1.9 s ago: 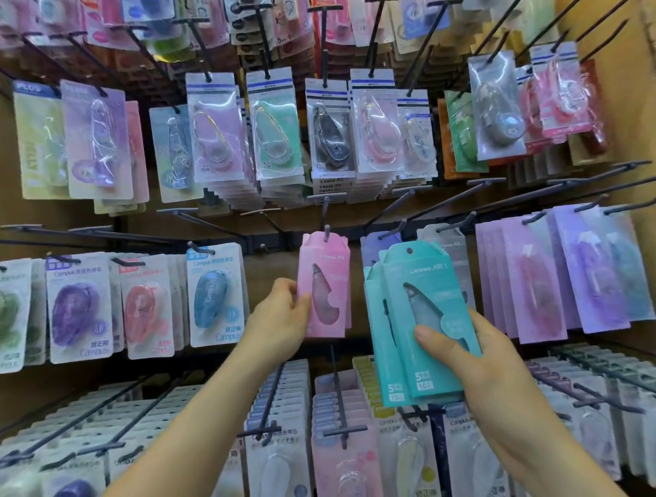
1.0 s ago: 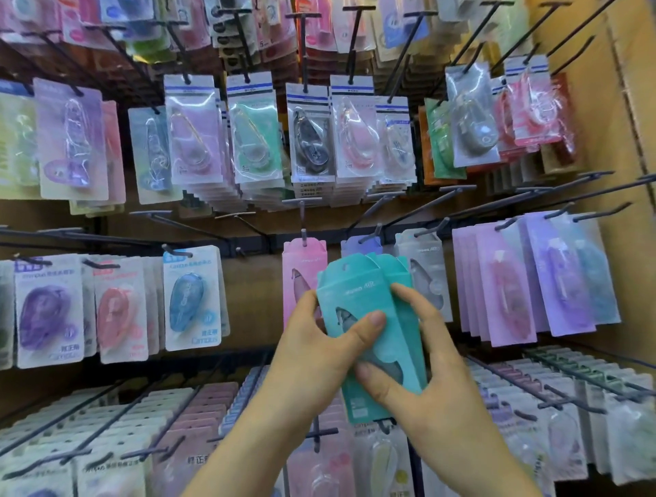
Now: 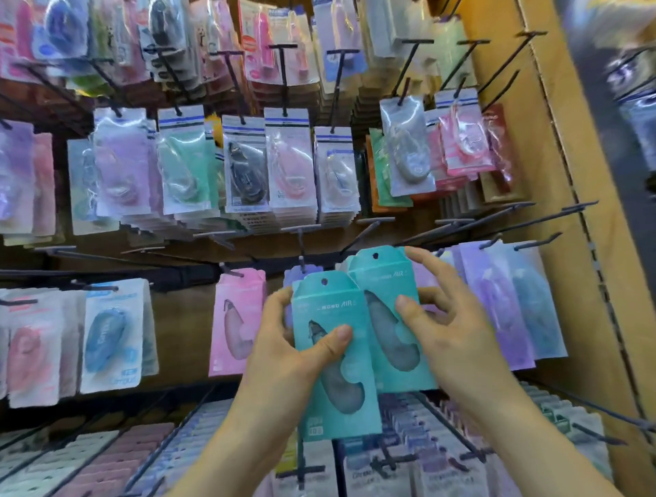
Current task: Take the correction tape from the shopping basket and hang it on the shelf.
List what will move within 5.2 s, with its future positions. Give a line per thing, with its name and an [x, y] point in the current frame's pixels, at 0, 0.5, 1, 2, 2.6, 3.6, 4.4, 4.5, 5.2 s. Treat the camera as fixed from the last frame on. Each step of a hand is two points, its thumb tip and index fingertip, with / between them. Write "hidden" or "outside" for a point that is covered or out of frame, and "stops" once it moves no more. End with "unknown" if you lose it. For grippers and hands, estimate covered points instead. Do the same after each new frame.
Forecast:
teal correction tape box: [336, 354] [340, 359] [341, 354] [360, 325] [381, 308] [358, 307] [359, 314] [359, 314] hidden
teal correction tape box: [392, 320] [384, 316] [362, 283] hidden hidden hidden hidden hidden hidden
left hand: [353, 335]/[321, 286] [361, 331]/[341, 270] [356, 330]/[329, 283] [353, 303]/[344, 275] [357, 354]/[356, 286] [346, 326]/[336, 288] outside outside unknown
right hand: [397, 296]/[401, 254] [387, 287]/[387, 247] [373, 285]/[369, 245] [331, 357]/[373, 263] [349, 328]/[387, 242] [407, 346]/[390, 319] [429, 489]/[402, 447] outside unknown

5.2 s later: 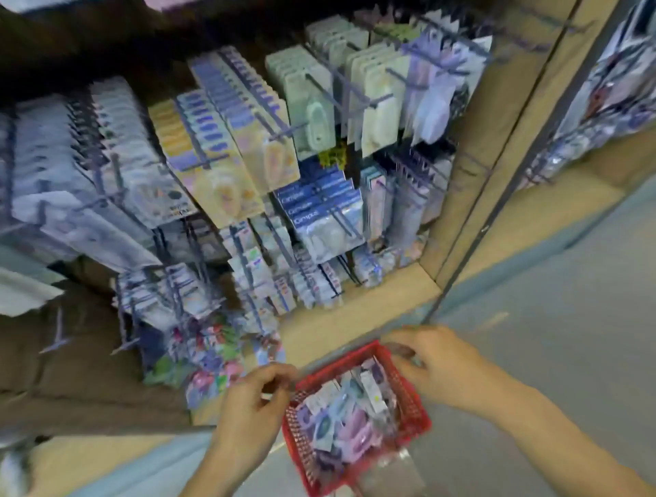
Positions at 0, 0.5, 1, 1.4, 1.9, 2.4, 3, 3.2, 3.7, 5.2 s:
purple slim correction tape pack: hidden hidden hidden hidden hidden hidden [323, 406] [322, 396] [300, 360] hidden
light blue slim correction tape pack: hidden [342, 407] [342, 407] [342, 407] [345, 401] [341, 399] [335, 396] [334, 383] [335, 349] outside
blue Campus correction tape on white card: hidden hidden hidden hidden hidden [389, 387] [381, 390] [385, 379] [419, 322] [296, 1]
pink slim correction tape pack: hidden [355, 427] [355, 427] [355, 427] [355, 427] [360, 418] [348, 415] [351, 406] [367, 382] [164, 355]
purple slim correction tape pack: hidden hidden hidden hidden hidden [387, 415] [384, 423] [384, 418] [411, 412] hidden
left hand: [284, 389]/[304, 390] [334, 468]/[341, 460] [329, 434]/[316, 404] [331, 424]/[320, 407] [349, 413]/[336, 397] [364, 427]/[352, 414] [351, 429]/[342, 412] [350, 422]/[343, 401] [374, 415]/[355, 366] unknown
right hand: [389, 356]/[372, 347] [408, 443]/[397, 414] [365, 413]/[367, 389] [353, 415]/[357, 390] [360, 401]/[364, 383] [383, 406]/[380, 405] [377, 410]/[384, 376] [379, 402]/[388, 361] [403, 364]/[433, 295] [138, 242]/[237, 65]

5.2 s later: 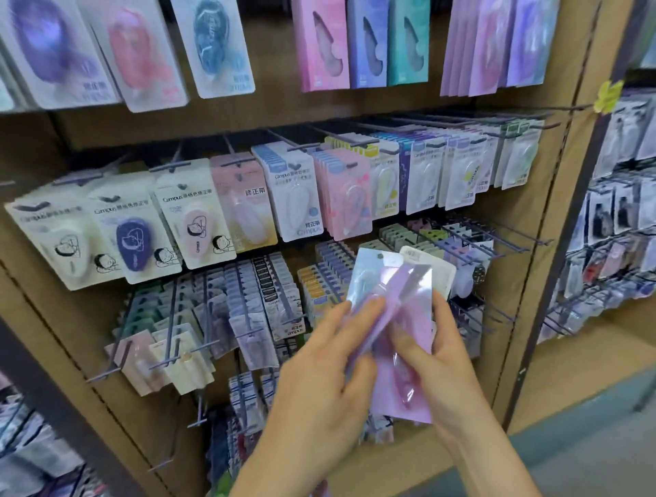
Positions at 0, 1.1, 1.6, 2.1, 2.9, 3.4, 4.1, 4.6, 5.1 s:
purple slim correction tape pack: [384, 307] [318, 257] [294, 196] [374, 100] [439, 84] [355, 97] [253, 66] [455, 59] [555, 27]
light blue slim correction tape pack: [366, 279] hidden [308, 253] [404, 132] [493, 69] [397, 97] [336, 89] [487, 87] [576, 68]
blue Campus correction tape on white card: [428, 275] [406, 208] [391, 122] [479, 28] [557, 30] [457, 33] [399, 13] [547, 26] [642, 17]
pink slim correction tape pack: [404, 354] [374, 301] [349, 220] [456, 136] [548, 102] [457, 117] [387, 112] [541, 96] [631, 74]
left hand: [378, 347]/[402, 294] [346, 274]/[316, 239] [294, 204]/[301, 185] [395, 124]/[363, 96] [473, 126]/[454, 81] [385, 86]/[371, 80] [276, 63]/outside [476, 56]/outside [586, 20]/outside
right hand: [385, 327]/[403, 280] [346, 295]/[381, 219] [316, 247]/[352, 155] [402, 148]/[442, 61] [479, 125]/[524, 59] [403, 146]/[425, 67] [340, 142]/[382, 56] [488, 134]/[525, 56] [562, 109]/[641, 38]

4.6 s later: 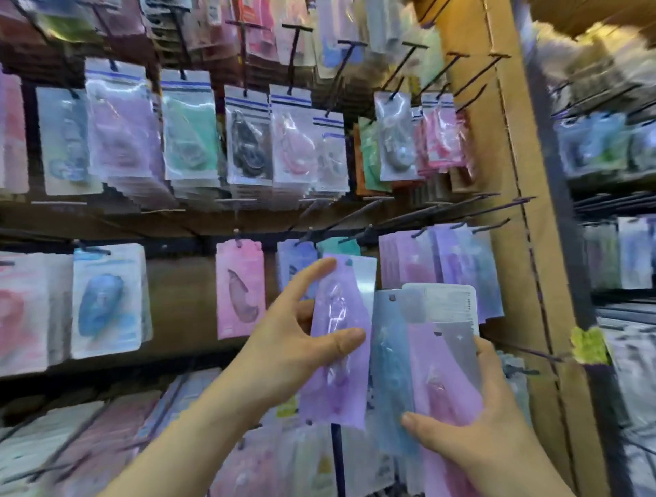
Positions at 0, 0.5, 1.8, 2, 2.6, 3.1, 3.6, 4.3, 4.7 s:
purple slim correction tape pack: [340, 340] [470, 292] [489, 249] stops
light blue slim correction tape pack: [393, 369] [514, 332] [558, 319] [539, 321] [489, 314] [502, 283] [521, 271] [497, 256] [497, 256]
blue Campus correction tape on white card: [446, 305] [572, 282] [616, 269] [598, 270] [592, 281] [613, 288] [648, 283] [616, 292] [570, 308]
pink slim correction tape pack: [447, 410] [573, 361] [626, 354] [610, 358] [610, 361] [640, 358] outside [647, 360] [619, 367]
purple slim correction tape pack: hidden hidden hidden hidden [544, 304] [570, 306] [596, 300] [575, 313] [549, 328]
left hand: [365, 337]/[341, 258] [501, 289]/[452, 224] [546, 262]/[525, 276] [571, 317]/[533, 305] [501, 296]/[474, 254] [515, 285]/[505, 245] [539, 257]/[507, 221] [548, 252]/[528, 248] [552, 280]/[540, 289]
right hand: [401, 440]/[434, 332] [522, 374]/[581, 305] [574, 373]/[612, 303] [565, 375]/[585, 300] [572, 357]/[635, 275] [607, 367]/[629, 284] [643, 365]/outside [616, 375]/[634, 286] [591, 383]/[590, 296]

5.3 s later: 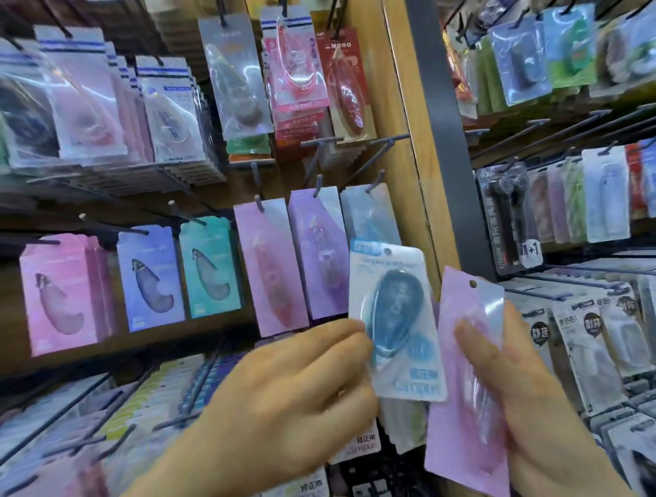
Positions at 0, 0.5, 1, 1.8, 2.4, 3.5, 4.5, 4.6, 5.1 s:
blue Campus correction tape on white card: [396, 320] [373, 320] [263, 320] outside outside outside outside stops
pink slim correction tape pack: [468, 381] [435, 386] [329, 412] outside outside outside outside outside outside
purple slim correction tape pack: hidden hidden [283, 375] outside outside outside outside outside outside
left hand: [380, 343]/[372, 356] [333, 380]/[340, 367] [213, 370]/[192, 328] outside outside outside outside outside outside
right hand: [433, 356]/[448, 276] [398, 371]/[434, 283] [274, 397]/[342, 287] outside outside outside outside outside outside

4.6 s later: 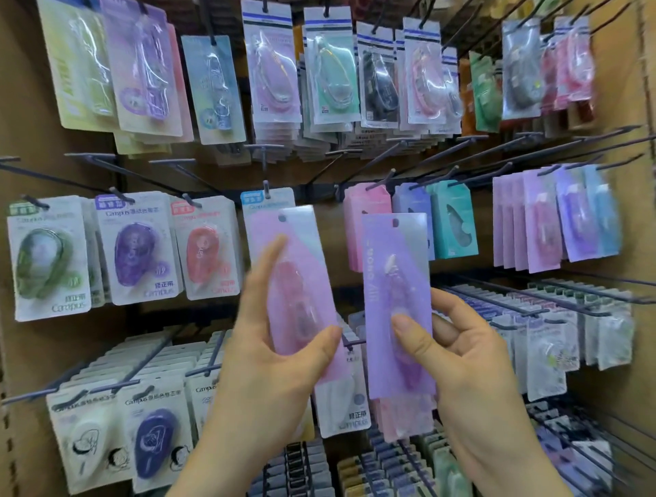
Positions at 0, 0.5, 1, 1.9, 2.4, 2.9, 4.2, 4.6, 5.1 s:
pink slim correction tape pack: [299, 295] [368, 351] [493, 307] [589, 245] [603, 230] [611, 232] [573, 210] [572, 214] [534, 218]
purple slim correction tape pack: [399, 305] [433, 323] [590, 294] outside [647, 199] outside stops
left hand: [346, 334]/[304, 242] [405, 381]/[403, 338] [519, 310]/[473, 239] [609, 251]/[590, 211] [611, 221]/[589, 201] [646, 233]/[586, 219] [575, 258]/[586, 204] [559, 255]/[568, 207] [542, 248]/[542, 224]
right hand: [397, 333]/[396, 294] [423, 346]/[454, 275] [512, 333]/[537, 280] [625, 212]/[617, 195] [595, 201]/[595, 183] [622, 214]/[610, 201] [575, 212]/[572, 189] [567, 209]/[568, 172] [529, 219]/[536, 180]

